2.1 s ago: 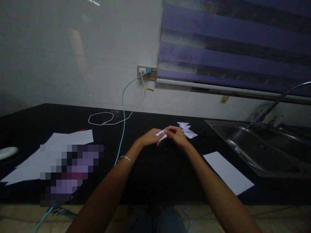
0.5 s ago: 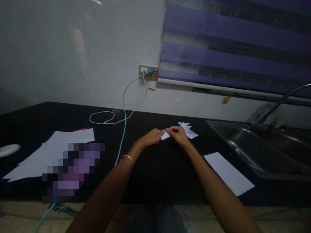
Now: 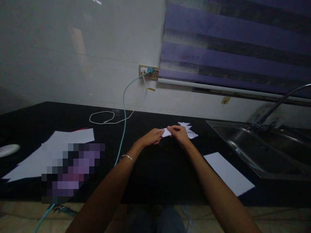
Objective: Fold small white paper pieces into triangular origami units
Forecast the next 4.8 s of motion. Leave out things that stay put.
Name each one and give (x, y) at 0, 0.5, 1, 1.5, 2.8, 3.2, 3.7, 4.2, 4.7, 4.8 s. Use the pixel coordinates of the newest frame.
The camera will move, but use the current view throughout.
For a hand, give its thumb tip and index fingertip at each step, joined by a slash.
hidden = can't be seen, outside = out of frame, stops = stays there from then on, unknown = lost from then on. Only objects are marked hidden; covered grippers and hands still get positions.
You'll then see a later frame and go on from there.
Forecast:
small folded white paper: (166, 133) (163, 129) (163, 128) (163, 130) (164, 129) (165, 134) (164, 132) (162, 133) (162, 127) (162, 126)
left hand: (166, 130)/(162, 138) (162, 125)/(161, 132) (166, 132)/(163, 126) (166, 134)/(166, 127) (166, 134)/(165, 127) (164, 130)/(162, 135) (164, 130)/(162, 134) (163, 128)/(165, 135) (162, 126)/(160, 130) (161, 125)/(159, 129)
right hand: (168, 127)/(167, 130) (167, 130)/(166, 126) (168, 128)/(168, 125) (168, 129)/(166, 125) (169, 128)/(169, 125) (166, 130)/(166, 127) (167, 130)/(166, 127) (165, 131)/(163, 131) (164, 132)/(161, 132) (164, 133)/(161, 132)

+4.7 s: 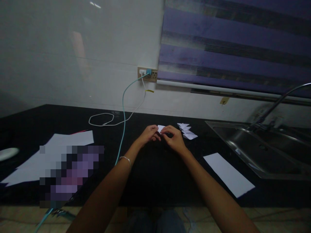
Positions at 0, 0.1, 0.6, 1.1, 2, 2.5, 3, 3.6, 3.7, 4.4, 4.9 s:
left hand: (161, 127)/(160, 131) (160, 126)/(159, 130) (161, 127)/(158, 125) (160, 127)/(157, 123) (160, 128)/(160, 127) (159, 127)/(157, 120) (162, 129)/(161, 127) (165, 134)/(164, 138) (165, 134)/(164, 138) (166, 135)/(168, 131) (164, 131)/(165, 134)
right hand: (164, 134)/(161, 134) (163, 134)/(160, 134) (163, 135)/(160, 134) (162, 137)/(158, 136) (162, 136)/(159, 136) (164, 131)/(165, 125) (167, 129)/(167, 127) (168, 131)/(165, 130) (168, 131)/(165, 129) (166, 130)/(165, 130) (162, 135)/(161, 134)

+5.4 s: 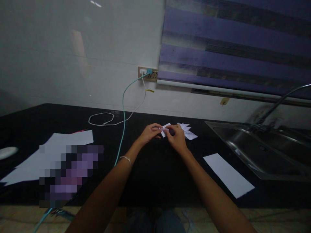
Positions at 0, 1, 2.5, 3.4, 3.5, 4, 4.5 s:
left hand: (163, 130)/(163, 129) (165, 131)/(165, 128) (167, 132)/(163, 143) (165, 129)/(162, 139) (165, 129)/(162, 138) (164, 130)/(160, 135) (161, 125)/(163, 130)
right hand: (165, 130)/(165, 129) (167, 129)/(167, 129) (167, 130)/(171, 126) (168, 131)/(168, 128) (168, 130)/(169, 128) (168, 129)/(170, 127) (172, 131)/(168, 128)

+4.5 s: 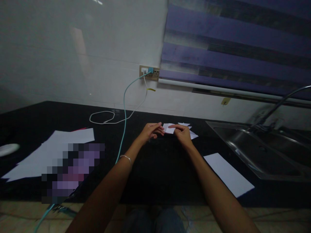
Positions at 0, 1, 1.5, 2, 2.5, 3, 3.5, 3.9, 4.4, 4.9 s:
small folded white paper: (169, 128) (164, 134) (165, 131) (164, 130) (164, 131) (164, 131) (164, 130) (165, 131) stops
left hand: (162, 124)/(163, 129) (167, 133)/(166, 137) (162, 131)/(165, 132) (162, 126)/(161, 128) (163, 125)/(163, 127) (162, 126)/(163, 127) (161, 123)/(163, 125) (164, 125)/(165, 136) (163, 124)/(159, 135) (164, 126)/(160, 136)
right hand: (173, 130)/(169, 127) (167, 130)/(165, 129) (170, 131)/(165, 130) (169, 131)/(164, 129) (169, 131)/(165, 129) (168, 130)/(166, 128) (169, 131)/(164, 128) (168, 130)/(164, 129) (171, 129)/(165, 127) (165, 132)/(165, 133)

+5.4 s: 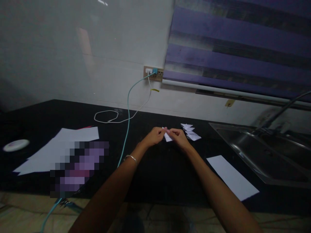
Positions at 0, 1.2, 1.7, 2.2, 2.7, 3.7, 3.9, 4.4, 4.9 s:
small folded white paper: (167, 135) (166, 135) (165, 134) (164, 134) (167, 132) (167, 141) (166, 142) (166, 142) (170, 132)
left hand: (168, 128)/(164, 137) (169, 134)/(165, 142) (168, 134)/(165, 142) (166, 131)/(168, 133) (165, 128)/(166, 131) (168, 131)/(166, 136) (168, 132)/(167, 137) (168, 133)/(167, 140) (167, 131)/(167, 137)
right hand: (167, 131)/(167, 136) (168, 132)/(166, 137) (168, 133)/(167, 131) (165, 134)/(165, 132) (168, 134)/(169, 131) (167, 137)/(166, 136) (167, 139)/(166, 137) (167, 138)/(166, 137) (171, 130)/(170, 131)

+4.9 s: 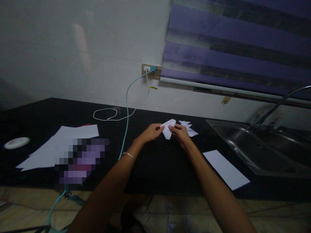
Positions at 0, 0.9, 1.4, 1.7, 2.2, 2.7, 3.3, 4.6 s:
small folded white paper: (168, 128) (164, 127) (164, 127) (165, 130) (166, 130) (165, 128) (165, 125) (164, 135)
left hand: (165, 127)/(165, 133) (166, 130)/(161, 140) (165, 129)/(160, 139) (166, 131)/(161, 141) (167, 132)/(163, 140) (166, 130)/(162, 140) (165, 126)/(162, 137) (165, 134)/(163, 135)
right hand: (169, 127)/(168, 128) (165, 130)/(165, 119) (165, 129)/(163, 123) (167, 129)/(168, 126) (169, 128)/(169, 128) (168, 129)/(168, 129) (169, 129)/(171, 127) (168, 136)/(168, 133)

